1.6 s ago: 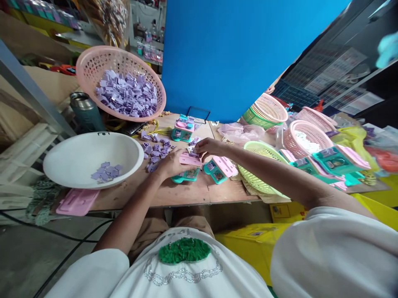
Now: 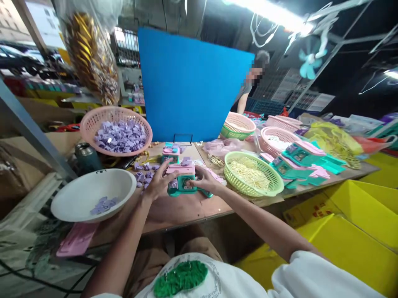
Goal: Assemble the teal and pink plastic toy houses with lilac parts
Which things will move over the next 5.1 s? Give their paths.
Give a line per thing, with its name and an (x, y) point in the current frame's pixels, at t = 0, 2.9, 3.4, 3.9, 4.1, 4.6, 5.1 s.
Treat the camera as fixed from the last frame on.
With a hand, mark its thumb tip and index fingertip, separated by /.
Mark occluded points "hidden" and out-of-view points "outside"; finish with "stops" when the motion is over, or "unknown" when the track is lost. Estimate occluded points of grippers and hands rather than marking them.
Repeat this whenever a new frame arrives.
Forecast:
teal and pink toy house: (182, 179) hidden hidden (199, 157) (171, 201) (172, 189) (175, 178)
teal and pink toy house: (213, 182) (213, 182) (213, 182) (213, 182) (213, 182) (204, 188) (186, 194)
small lilac plastic part: (186, 163) hidden hidden hidden (178, 184) (177, 176) (181, 167)

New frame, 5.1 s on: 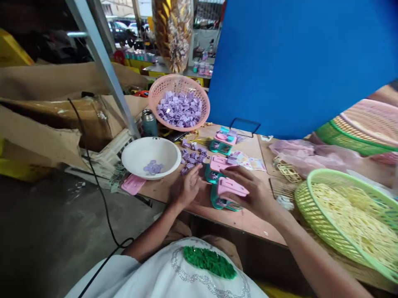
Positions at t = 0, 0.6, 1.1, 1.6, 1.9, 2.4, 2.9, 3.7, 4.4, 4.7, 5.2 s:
teal and pink toy house: (229, 194) (230, 193) (230, 193) (236, 196) (237, 196) (238, 195) (237, 195) (233, 195) (229, 195) (229, 198) (233, 199)
small lilac plastic part: hidden hidden (217, 171) (245, 186) (246, 185) (245, 184) (247, 184) (243, 186) (255, 188) (245, 189) (244, 189)
left hand: (201, 176)/(202, 163) (196, 184)/(201, 179) (220, 175)/(216, 171) (239, 203)/(246, 194) (241, 204)/(249, 191) (242, 204)/(247, 188) (240, 204)/(249, 187) (237, 199)/(239, 179) (233, 199)/(235, 183) (233, 203)/(237, 186) (239, 205)/(245, 193)
right hand: (220, 191)/(214, 169) (191, 163)/(189, 163) (216, 168)/(219, 171) (245, 179)/(245, 184) (244, 179)/(244, 185) (244, 183)/(252, 184) (243, 183)/(251, 186) (246, 185)/(244, 177) (257, 185)/(255, 185) (248, 185)/(247, 187) (241, 191)/(240, 186)

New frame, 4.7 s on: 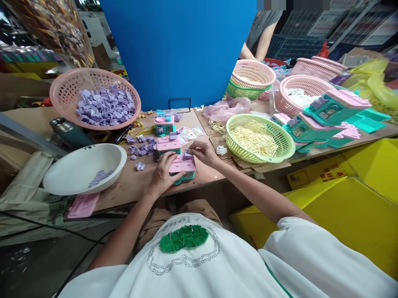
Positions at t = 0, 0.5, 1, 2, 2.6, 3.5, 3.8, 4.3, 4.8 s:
left hand: (184, 170)/(180, 156) (188, 169)/(189, 157) (189, 170)/(188, 158) (188, 169)/(183, 156) (187, 169)/(182, 157) (184, 157)/(184, 154) (185, 156)/(187, 155) (189, 156)/(189, 155) (190, 158)/(191, 155)
right hand: (186, 150)/(189, 152) (186, 157)/(186, 155) (186, 159)/(187, 156) (186, 151)/(191, 156) (183, 151)/(188, 153) (187, 160)/(187, 154) (189, 162)/(185, 161) stops

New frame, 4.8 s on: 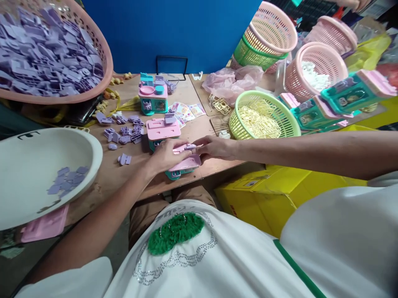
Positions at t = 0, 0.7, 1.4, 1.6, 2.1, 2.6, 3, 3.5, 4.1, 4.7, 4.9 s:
left hand: (194, 152)/(192, 145) (194, 151)/(194, 150) (191, 158)/(184, 143) (191, 159)/(184, 142) (192, 164)/(185, 143) (190, 169)/(187, 145) (191, 148)/(188, 143) (193, 165)/(194, 148) (194, 168)/(186, 145) (183, 153)/(185, 150) (185, 158)/(186, 156)
right hand: (188, 154)/(189, 154) (187, 153)/(188, 154) (189, 143)/(193, 147) (190, 145)/(194, 148) (191, 142)/(192, 145) (187, 147)/(190, 149) (193, 145)/(192, 144) (199, 159)/(189, 150) (186, 151)/(192, 145) (184, 155)/(195, 149) (186, 161)/(184, 156)

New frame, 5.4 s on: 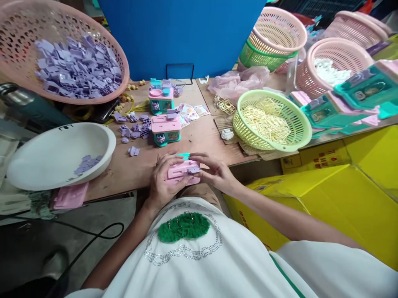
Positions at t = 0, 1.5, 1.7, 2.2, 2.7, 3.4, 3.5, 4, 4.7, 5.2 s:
teal and pink toy house: (183, 170) (182, 166) (182, 166) (183, 163) (173, 149) (173, 153) (174, 153) stops
small lilac plastic part: (193, 170) (199, 177) (198, 176) (198, 169) (179, 139) (180, 140) stops
left hand: (190, 174)/(184, 163) (192, 180)/(182, 164) (191, 178)/(182, 164) (193, 172)/(180, 161) (178, 156)/(165, 135) (175, 158)/(163, 137) (174, 159)/(164, 138) (174, 161)/(165, 139) (172, 163)/(159, 142) (156, 160)/(153, 150)
right hand: (194, 175)/(187, 162) (202, 179)/(188, 150) (201, 177)/(189, 151) (198, 171)/(189, 149) (182, 142)/(179, 130) (175, 136)/(178, 138) (180, 136)/(179, 136) (183, 145)/(178, 137) (153, 83)/(149, 82) (112, 94)/(107, 93)

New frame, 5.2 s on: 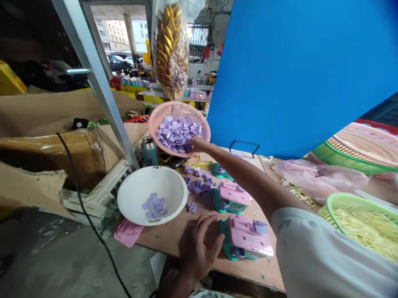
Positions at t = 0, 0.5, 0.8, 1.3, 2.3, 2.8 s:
teal and pink toy house: (231, 198) (231, 198) (231, 198) (231, 198) (233, 197) (241, 205)
teal and pink toy house: (246, 239) (246, 239) (246, 239) (246, 239) (296, 171) hidden
small lilac plastic part: (242, 187) (242, 187) (242, 187) (242, 187) (242, 187) (250, 195)
small lilac plastic part: (261, 228) (261, 228) (261, 228) (282, 201) (313, 163) hidden
small lilac plastic part: hidden (202, 146) (232, 212) (279, 269) hidden hidden
left hand: (221, 236)/(217, 219) (213, 228)/(212, 218) (227, 225)/(221, 208) (281, 280)/(264, 250) (229, 204)/(232, 185) (237, 212)/(235, 189)
right hand: (191, 150)/(189, 149) (197, 145)/(202, 150) (241, 221)/(236, 219) (300, 280)/(285, 264) (289, 180)/(309, 165) unknown

